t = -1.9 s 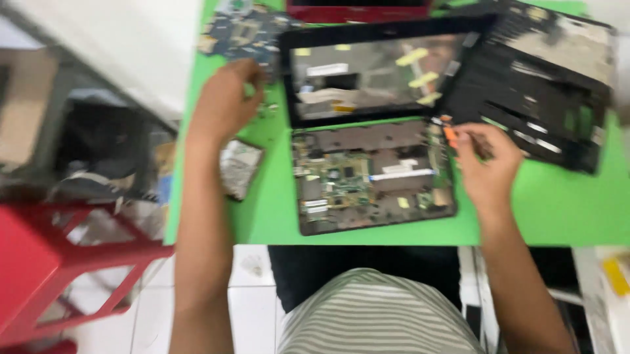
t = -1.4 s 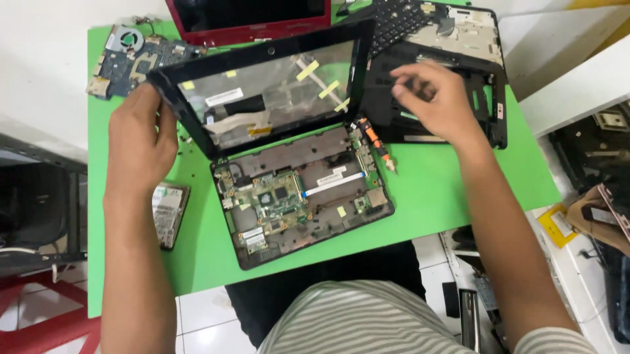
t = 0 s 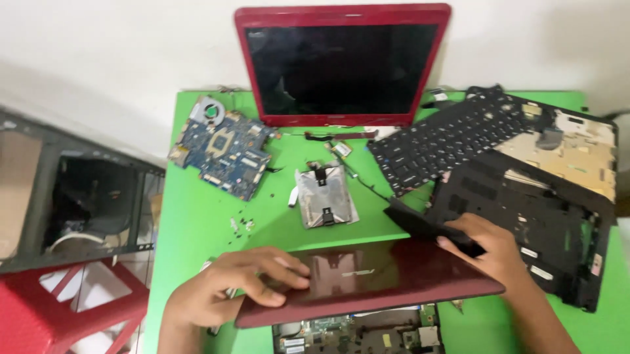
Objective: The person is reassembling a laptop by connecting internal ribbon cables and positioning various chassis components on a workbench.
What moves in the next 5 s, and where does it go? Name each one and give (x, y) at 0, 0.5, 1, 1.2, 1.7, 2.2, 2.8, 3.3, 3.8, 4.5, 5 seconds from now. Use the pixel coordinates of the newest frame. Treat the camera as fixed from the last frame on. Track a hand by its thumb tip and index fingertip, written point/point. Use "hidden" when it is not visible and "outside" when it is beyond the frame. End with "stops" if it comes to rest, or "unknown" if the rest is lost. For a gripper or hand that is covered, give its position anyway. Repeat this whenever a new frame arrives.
open netbook with maroon lid: (364, 290) (360, 290) (360, 291) (360, 290) (360, 291) (358, 293) (358, 292) (356, 294) (351, 296) (352, 282) (353, 274)
wide white ribbon cable: hidden hidden hidden hidden hidden hidden (344, 211) (334, 209) (330, 216) (377, 308) outside
silver foil drive caddy: (324, 197) (324, 197) (324, 197) (324, 197) (324, 197) (329, 210) (289, 194) (277, 207) stops
thin black cable strip: (359, 179) (359, 179) (344, 168) (347, 166) (367, 171) hidden hidden hidden hidden (339, 251) (339, 251)
left hand: (274, 309)/(280, 298) (238, 337)/(271, 310) (245, 338)/(269, 313) (245, 338)/(269, 313) (248, 335)/(272, 311) (247, 335)/(269, 316) (242, 335)/(267, 314) (245, 335)/(264, 316) (250, 338)/(264, 320) (256, 298)/(274, 274) (260, 293)/(273, 274)
right hand: (441, 241)/(440, 234) (422, 187)/(411, 180) (355, 172)/(359, 174) (355, 175)/(357, 170) (377, 166)/(369, 160) (335, 220)/(317, 187) (321, 180)/(312, 162) (340, 195)/(338, 183) (350, 213)/(353, 197) unknown

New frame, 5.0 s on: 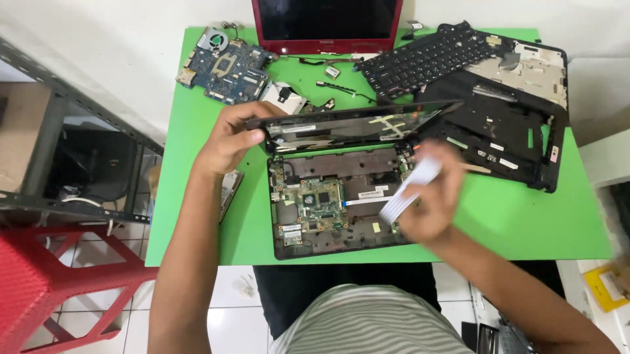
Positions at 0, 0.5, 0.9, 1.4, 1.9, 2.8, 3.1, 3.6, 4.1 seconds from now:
open netbook with maroon lid: (345, 165) (344, 158) (342, 155) stops
wide white ribbon cable: (409, 191) (357, 206) (353, 212) (393, 158) (386, 151) (363, 186) (360, 183) (367, 174) (361, 165)
left hand: (264, 132)/(275, 129) (258, 103)/(266, 108) (265, 80)/(275, 93) (261, 101)/(262, 93) (303, 148)/(308, 151) (332, 187)/(336, 185) (337, 188)/(335, 179) (347, 185)/(352, 173) (347, 177)/(353, 164)
right hand: (397, 190)/(406, 196) (355, 218)/(353, 221) (346, 218)/(347, 219) (395, 162)/(394, 157) (392, 151)/(391, 149) (362, 192)/(355, 186) (363, 186)/(358, 182) (368, 177)/(361, 168) (358, 174)/(356, 159)

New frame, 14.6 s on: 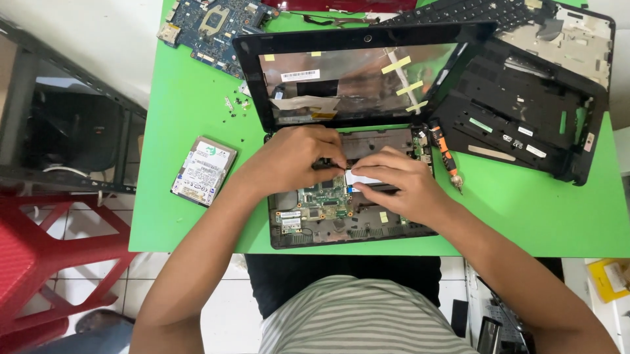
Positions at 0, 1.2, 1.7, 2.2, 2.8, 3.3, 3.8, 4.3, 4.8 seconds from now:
wide white ribbon cable: (368, 178) (367, 177) (367, 174) (367, 176) (368, 176) (370, 179) (375, 176) (387, 173) (396, 172)
left hand: (340, 174)/(335, 170) (342, 175)/(336, 170) (341, 172)/(337, 167) (341, 172)/(335, 168) (346, 173)/(333, 167) (347, 176)/(341, 165) (343, 163)/(338, 161) (353, 181)/(355, 169) (378, 174)/(378, 159)
right hand: (355, 182)/(349, 176) (355, 183)/(349, 176) (356, 178)/(350, 172) (354, 180)/(349, 175) (355, 180)/(349, 174) (355, 182)/(348, 169) (364, 172)/(358, 161) (425, 133)/(422, 129) (446, 126)/(442, 126)

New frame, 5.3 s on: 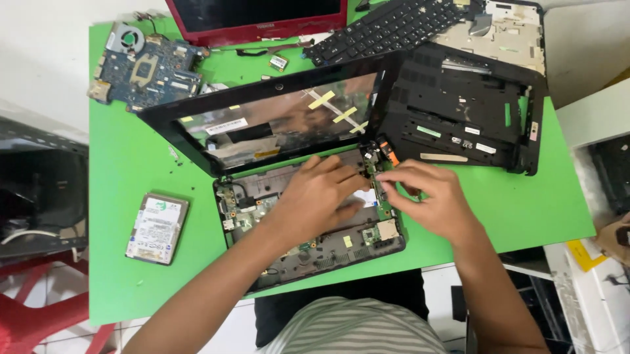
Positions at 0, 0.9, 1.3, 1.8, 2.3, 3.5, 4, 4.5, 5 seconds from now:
right hand: (385, 184)/(376, 178) (387, 186)/(374, 183) (387, 185)/(374, 182) (386, 185)/(374, 184) (387, 185)/(375, 185) (385, 185)/(375, 184) (389, 192)/(380, 188) (393, 195)/(381, 188) (389, 198)/(378, 195)

